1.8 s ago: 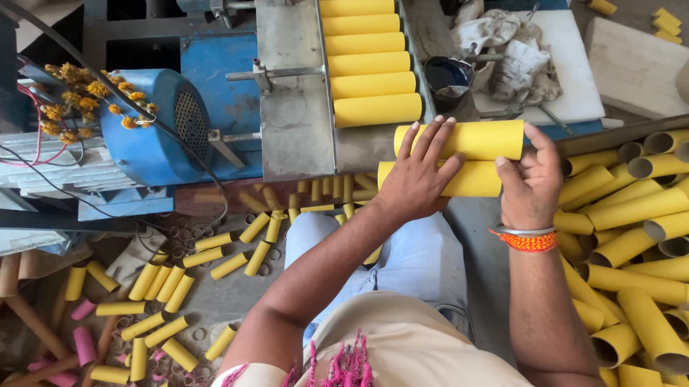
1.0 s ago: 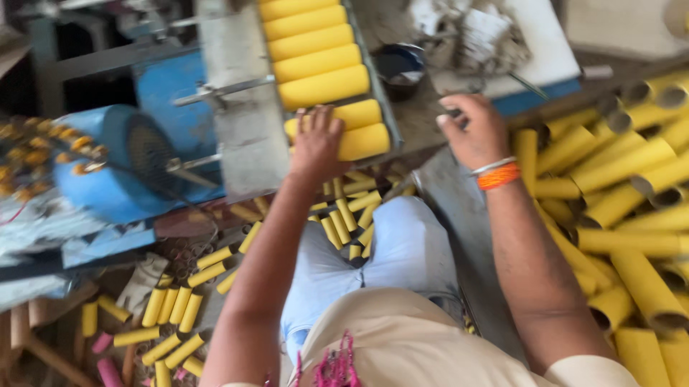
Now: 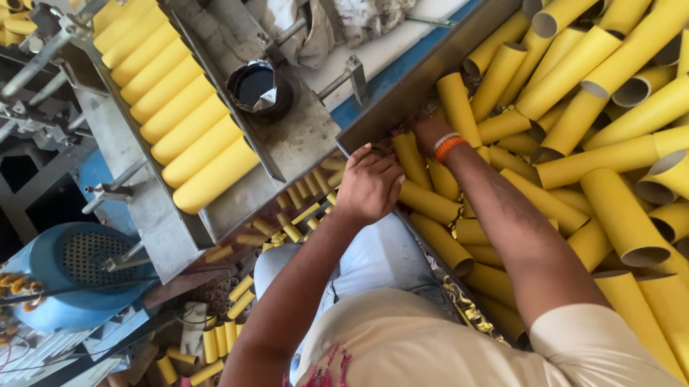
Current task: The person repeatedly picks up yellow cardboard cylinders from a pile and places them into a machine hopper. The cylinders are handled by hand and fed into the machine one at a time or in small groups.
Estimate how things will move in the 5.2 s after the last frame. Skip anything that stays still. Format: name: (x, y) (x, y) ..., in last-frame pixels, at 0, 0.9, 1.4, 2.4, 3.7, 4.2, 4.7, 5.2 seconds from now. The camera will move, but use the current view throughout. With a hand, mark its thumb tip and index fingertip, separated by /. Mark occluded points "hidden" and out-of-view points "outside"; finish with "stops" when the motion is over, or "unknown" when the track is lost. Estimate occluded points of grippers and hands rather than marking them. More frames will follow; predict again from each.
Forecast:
pair of yellow cardboard tubes: (426, 167) (325, 182) (197, 212) (144, 122) stops
pair of yellow cardboard tubes: hidden hidden hidden (484, 125) (484, 99) (261, 189) (216, 197) (201, 195)
left hand: (400, 181)/(401, 175) (329, 237)/(290, 211) (250, 238)/(204, 222) (417, 201)/(411, 170) (412, 204)/(412, 179) (290, 231)/(251, 188) (244, 227)/(216, 188) (238, 231)/(205, 195)
right hand: (414, 147)/(410, 135) (443, 103)/(454, 90) (252, 147)/(244, 127) (454, 155)/(457, 127) (519, 124)/(521, 115) (308, 161)/(292, 154) (248, 165)/(227, 156) (451, 131)/(443, 114)

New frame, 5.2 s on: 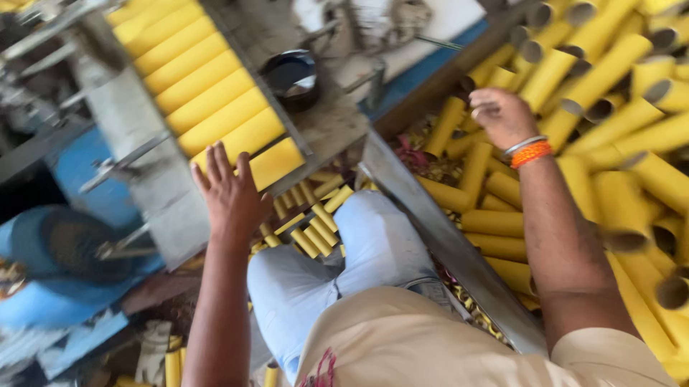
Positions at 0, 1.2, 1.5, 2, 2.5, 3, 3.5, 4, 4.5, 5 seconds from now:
pair of yellow cardboard tubes: (242, 151) (199, 113) stops
pair of yellow cardboard tubes: hidden (470, 123) (437, 89) (262, 151) (253, 159) (217, 136) stops
yellow cardboard tube: hidden hidden hidden hidden hidden (411, 127) (415, 121) (465, 86) (311, 177) (258, 172)
yellow cardboard tube: hidden hidden hidden hidden hidden hidden hidden (454, 139) (348, 231) (349, 174)
left hand: (271, 192)/(245, 151) (436, 194)/(428, 151) (391, 231)/(368, 194) (302, 197)/(273, 165) (278, 193)/(243, 164) (418, 190)/(411, 157) (417, 189)/(411, 163) (399, 201)/(387, 158) (334, 205)/(307, 143) (272, 180)/(259, 146)
right hand: (473, 114)/(467, 98) (506, 101)/(510, 74) (497, 65)/(522, 22) (296, 115)/(290, 84) (379, 103)/(377, 87) (426, 164)/(428, 129) (395, 149)/(389, 134) (505, 104)/(504, 82) (389, 165)/(371, 140) (397, 122)/(396, 113)

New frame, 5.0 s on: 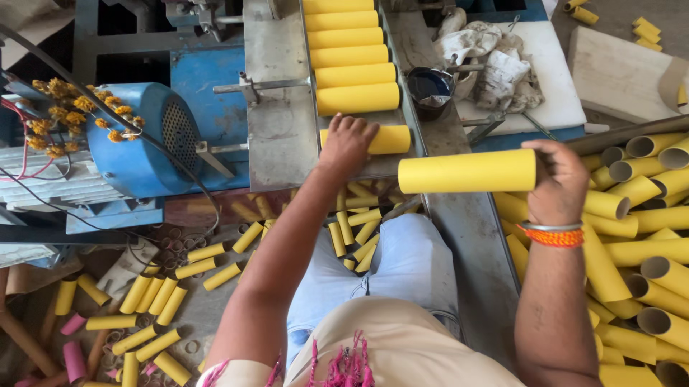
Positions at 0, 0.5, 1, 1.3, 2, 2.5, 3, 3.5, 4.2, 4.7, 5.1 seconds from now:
yellow cardboard tube: (368, 140) (349, 44) stops
yellow cardboard tube: (469, 172) (383, 158) (360, 137) (359, 101) stops
pair of yellow cardboard tubes: hidden hidden hidden (497, 198) (491, 197) (505, 182) (565, 157) (367, 123) (363, 119) (356, 76) (356, 76)
left hand: (370, 154)/(379, 121) (408, 178)/(411, 133) (381, 166)/(387, 133) (432, 192)/(444, 164) (450, 221)/(460, 198) (437, 223)/(444, 201) (452, 197)/(470, 157) (379, 158)/(386, 92) (369, 168)/(360, 125) (423, 216)/(424, 183) (417, 237)/(419, 206)
right hand: (528, 153)/(529, 146) (492, 144)/(489, 137) (539, 210)/(546, 198) (506, 210)/(529, 191) (501, 198)/(511, 196) (500, 178)/(509, 190) (638, 175)/(629, 162) (407, 113)/(403, 77) (519, 208)/(523, 191) (461, 189)/(461, 192) (459, 172)/(466, 174)

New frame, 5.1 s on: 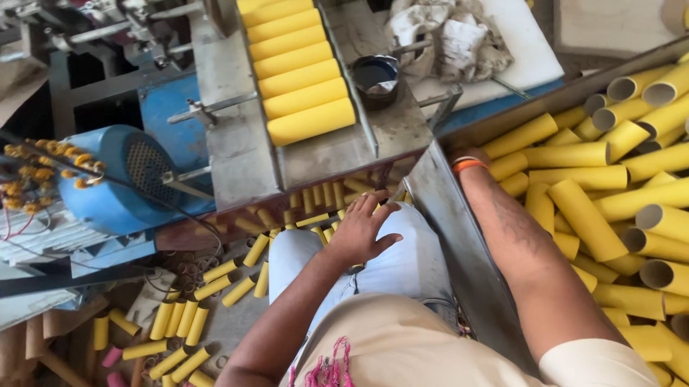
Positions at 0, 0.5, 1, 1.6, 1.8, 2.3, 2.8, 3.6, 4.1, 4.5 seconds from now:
yellow cardboard tube: hidden (513, 134) (362, 124) (306, 99) stops
yellow cardboard tube: hidden (538, 174) (394, 156) (375, 142) (346, 146) (320, 143) (303, 102) stops
pair of yellow cardboard tubes: hidden hidden hidden hidden hidden hidden hidden (514, 115) (320, 138) (317, 142)
left hand: (400, 238)/(396, 206) (378, 234)/(370, 198) (358, 156)/(356, 105) (356, 158)/(339, 117) (368, 167)/(361, 120) (346, 163)/(341, 125) (402, 187)/(401, 156) (392, 207)/(382, 171) (338, 167)/(322, 134) (325, 176)/(308, 138)
right hand: (448, 155)/(457, 155) (547, 145)/(539, 138) (428, 129)/(412, 120) (397, 119)/(390, 118) (413, 116)/(408, 108) (528, 191)/(527, 180) (467, 186)/(454, 178) (582, 108)/(588, 83) (358, 113)/(356, 99) (460, 124)/(463, 113)

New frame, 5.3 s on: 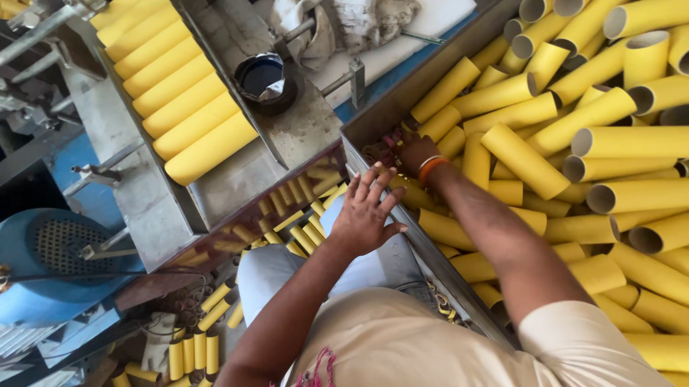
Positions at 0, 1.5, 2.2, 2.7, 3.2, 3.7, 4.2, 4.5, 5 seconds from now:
pair of yellow cardboard tubes: hidden (425, 103) (224, 165) (211, 169) (188, 128) stops
pair of yellow cardboard tubes: hidden hidden hidden hidden (499, 132) (469, 126) (302, 134) (234, 174) (219, 167)
left hand: (406, 230)/(401, 190) (359, 220)/(340, 174) (260, 192)/(228, 153) (253, 200)/(226, 162) (448, 215)/(447, 179) (440, 208)/(440, 173) (326, 186)/(296, 138) (253, 201)/(223, 169) (248, 203)/(213, 160)
right hand: (398, 166)/(394, 149) (463, 77)/(458, 77) (259, 135)/(244, 125) (478, 137)/(485, 118) (519, 147)/(545, 123) (497, 111)/(505, 96) (343, 102)/(342, 66) (259, 144)/(259, 143) (484, 144)/(494, 127)

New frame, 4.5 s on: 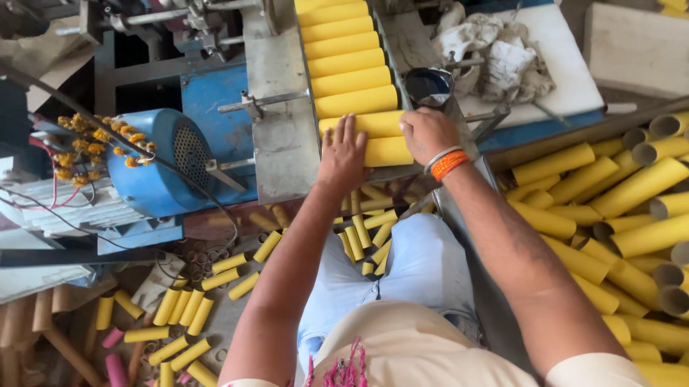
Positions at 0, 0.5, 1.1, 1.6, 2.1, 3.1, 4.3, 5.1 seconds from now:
pair of yellow cardboard tubes: (366, 140) (363, 127) (360, 100) stops
pair of yellow cardboard tubes: hidden hidden hidden (585, 198) (603, 166) (363, 127) (352, 101) (352, 101)
pair of yellow cardboard tubes: hidden hidden hidden hidden hidden hidden (578, 198) (400, 129)
left hand: (369, 170)/(362, 131) (369, 169)/(366, 119) (524, 231)/(528, 206) (519, 229)/(520, 210) (530, 214)/(528, 161) (371, 169)/(361, 117) (493, 244)/(506, 210) (414, 167)/(409, 118)
right hand: (404, 125)/(403, 124) (596, 212)/(608, 202) (568, 253)/(605, 241) (582, 210)/(618, 207) (656, 169)/outside (588, 178)/(596, 169) (613, 212)/(614, 204) (444, 124)/(440, 96)

